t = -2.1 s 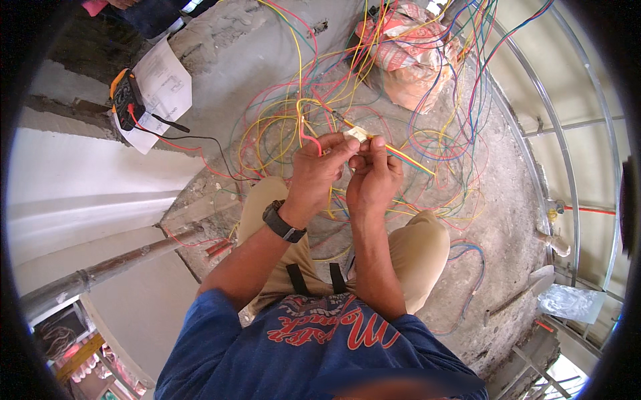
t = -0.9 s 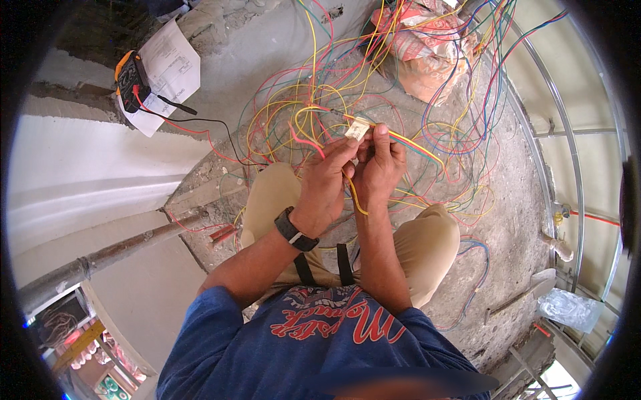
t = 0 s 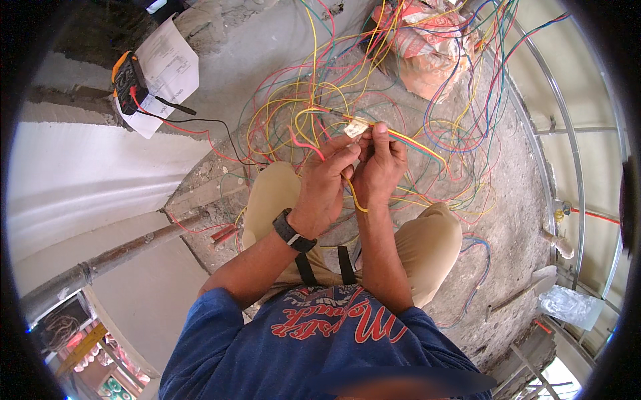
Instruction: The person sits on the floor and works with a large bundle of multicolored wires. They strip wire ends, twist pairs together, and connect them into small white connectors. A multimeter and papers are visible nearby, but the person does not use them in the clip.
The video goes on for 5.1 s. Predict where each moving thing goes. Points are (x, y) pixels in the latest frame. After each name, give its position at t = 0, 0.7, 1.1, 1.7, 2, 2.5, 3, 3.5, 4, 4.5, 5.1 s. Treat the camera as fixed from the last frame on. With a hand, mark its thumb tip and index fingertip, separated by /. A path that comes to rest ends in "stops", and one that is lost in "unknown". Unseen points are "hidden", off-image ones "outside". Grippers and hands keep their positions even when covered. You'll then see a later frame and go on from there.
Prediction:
multicolored wire bundle with white tag: (357, 127) (354, 128) (354, 129) (353, 129) (354, 129) (352, 130) (388, 143) (437, 160) (502, 180) (489, 171) (440, 203)
left hand: (352, 148)/(358, 140) (348, 147)/(352, 143) (348, 146)/(352, 143) (346, 147)/(352, 147) (345, 147)/(355, 149) (346, 146)/(348, 142) (327, 179)/(329, 166) (351, 227)/(359, 205) (387, 240)/(391, 233) (375, 253)/(381, 248) (349, 265)/(348, 264)
right hand: (384, 124)/(371, 135) (379, 124)/(368, 135) (379, 124)/(368, 135) (378, 125)/(367, 136) (381, 124)/(368, 135) (378, 125)/(366, 134) (405, 136)/(399, 143) (445, 145)/(439, 144) (503, 164)/(500, 163) (487, 163)/(489, 160) (385, 174)/(393, 173)

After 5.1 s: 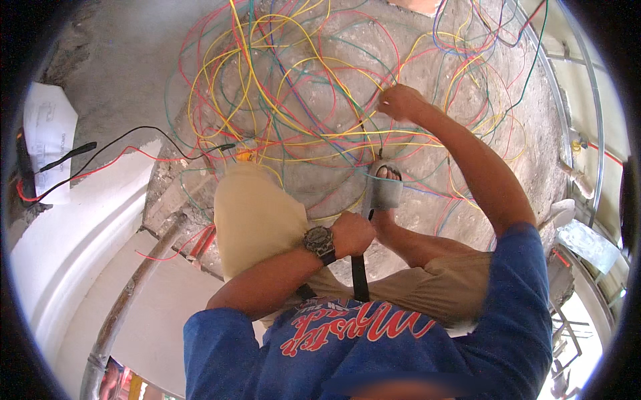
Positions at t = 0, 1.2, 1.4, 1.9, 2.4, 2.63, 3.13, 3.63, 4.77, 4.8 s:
red, green and yellow wire bundle with black tape: (362, 126) (356, 129) (358, 126) (357, 122) (358, 141) (358, 159) (320, 248) (301, 181) (170, 265) (174, 265)
left hand: (358, 238)/(357, 237) (368, 102)/(350, 99) (346, 171)/(336, 159) (363, 182)/(343, 170) (370, 181)/(355, 167) (353, 207)/(345, 208) (328, 262)/(319, 255) (341, 210)/(330, 198) (155, 226)/(163, 222) (152, 230)/(159, 226)
right hand: (381, 113)/(390, 110) (353, 138)/(355, 132) (356, 137)/(360, 138) (351, 122)/(361, 139) (350, 131)/(364, 135) (350, 107)/(353, 99) (358, 128)/(370, 129) (283, 143)/(290, 154) (166, 108)/(178, 104) (163, 108)/(177, 103)

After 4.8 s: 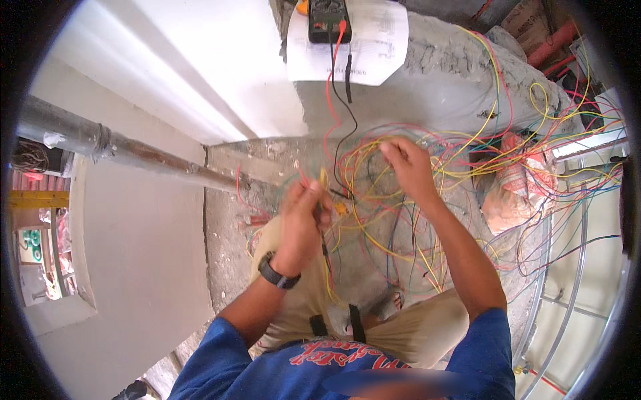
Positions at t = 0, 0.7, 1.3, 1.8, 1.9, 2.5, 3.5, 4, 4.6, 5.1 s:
red, green and yellow wire bundle with black tape: (322, 220) (276, 255) (275, 251) (275, 252) (276, 251) (318, 253) (363, 261) (376, 279) (394, 267) (403, 273)
black multimeter probe with lead: (340, 195) (340, 195) (340, 195) (352, 190) (354, 190) (384, 205) (393, 268) (405, 287) (429, 267) (440, 259)
left hand: (313, 183)/(320, 188) (260, 232)/(272, 229) (258, 229)/(272, 224) (261, 232)/(273, 226) (262, 231)/(274, 225) (320, 241)/(324, 244) (362, 258)/(366, 259) (363, 265)/(367, 258) (330, 184)/(329, 173) (324, 205)/(323, 202)
right hand: (388, 149)/(387, 153) (353, 193)/(357, 179) (319, 209)/(319, 206) (337, 199)/(337, 194) (335, 198)/(335, 194) (363, 204)/(360, 202) (383, 248)/(373, 245) (395, 263)/(383, 259) (415, 242)/(404, 238) (419, 255)/(411, 248)

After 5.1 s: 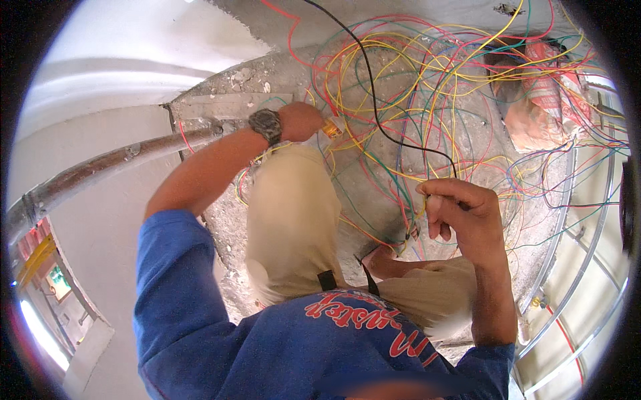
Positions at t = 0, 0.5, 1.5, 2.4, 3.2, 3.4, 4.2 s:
red, green and yellow wire bundle with black tape: (412, 228) (414, 223) (411, 223) (411, 227) (399, 218) (396, 221) (401, 218)
black multimeter probe with lead: (462, 204) (467, 212) (454, 206) (447, 194) (435, 185) (423, 185) (432, 194)
red multimeter probe with lead: (332, 108) (330, 107) (325, 103) (338, 71) (271, 187) (277, 208) (327, 172)
left hand: (308, 129)/(307, 126) (327, 117)/(334, 111) (347, 92)/(344, 86) (338, 64)/(334, 60) (252, 215)/(248, 178) (287, 178)/(276, 146) (325, 180)/(329, 152)
right hand: (433, 202)/(422, 191) (438, 207)/(427, 197) (424, 203)/(414, 194) (417, 194)/(405, 186) (408, 179)/(398, 172) (398, 174)/(388, 169) (413, 165)/(402, 160)

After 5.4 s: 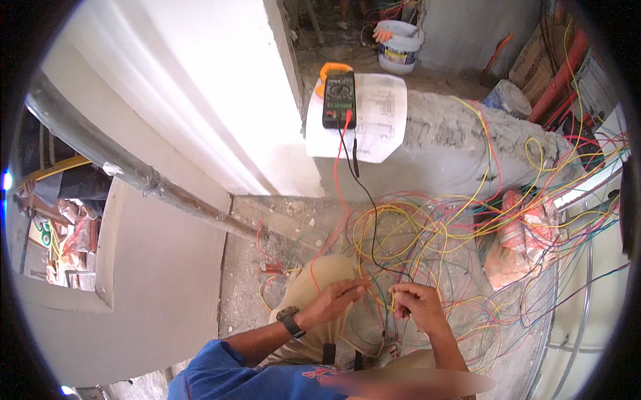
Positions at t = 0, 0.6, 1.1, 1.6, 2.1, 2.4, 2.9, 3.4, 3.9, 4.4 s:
red, green and yellow wire bundle with black tape: (386, 322) (385, 324) (385, 320) (386, 323) (389, 323) (386, 328) (392, 328) (397, 329) (397, 331) (403, 330)
red multimeter probe with lead: (351, 292) (350, 291) (349, 290) (354, 286) (353, 286) (352, 292) (352, 295) (360, 293) (366, 290) (376, 289)
left hand: (363, 289)/(370, 283) (360, 293)/(368, 287) (360, 294)/(366, 281) (360, 287)/(368, 284) (359, 289)/(365, 287) (358, 294)/(362, 292) (362, 297)/(366, 296) (365, 296)/(370, 296) (373, 294)/(376, 295) (381, 295)/(383, 297)
right hand: (398, 295)/(392, 293) (402, 294)/(396, 292) (399, 291)/(395, 287) (398, 291)/(392, 289) (399, 295)/(393, 291) (398, 305)/(391, 302) (404, 307)/(401, 300) (410, 304)/(406, 298) (411, 309)/(409, 302) (416, 310)/(414, 303)

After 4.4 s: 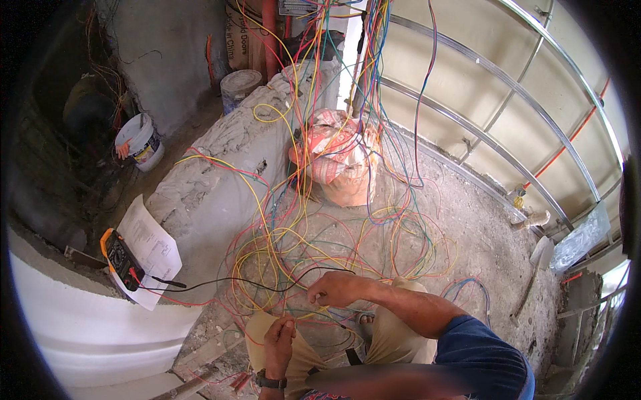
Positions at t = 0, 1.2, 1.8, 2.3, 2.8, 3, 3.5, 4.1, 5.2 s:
red, green and yellow wire bundle with black tape: (333, 320) (327, 318) (332, 316) (342, 321) (341, 318) (342, 317) (316, 314) (304, 305) (332, 302)
black multimeter probe with lead: hidden (336, 289) (337, 286) (338, 288) hidden hidden hidden hidden (325, 265)
red multimeter probe with lead: (282, 324) (287, 321) (292, 327) (295, 334) (288, 324) (289, 318) (284, 311) (278, 304) (276, 306)
left hand: (289, 324)/(294, 321) (291, 320)/(295, 315) (295, 326)/(299, 323) (297, 332)/(301, 328) (289, 324)/(292, 321) (290, 316)/(294, 315) (283, 310)/(287, 308) (278, 302)/(280, 301) (282, 304)/(287, 304)
right hand: (319, 303)/(313, 300) (325, 286)/(322, 285) (333, 289)/(331, 290) (332, 297)/(328, 295) (326, 295)/(326, 297) (323, 297)/(322, 298) (320, 295)/(318, 292) (318, 290)/(315, 286) (324, 271)/(324, 269)

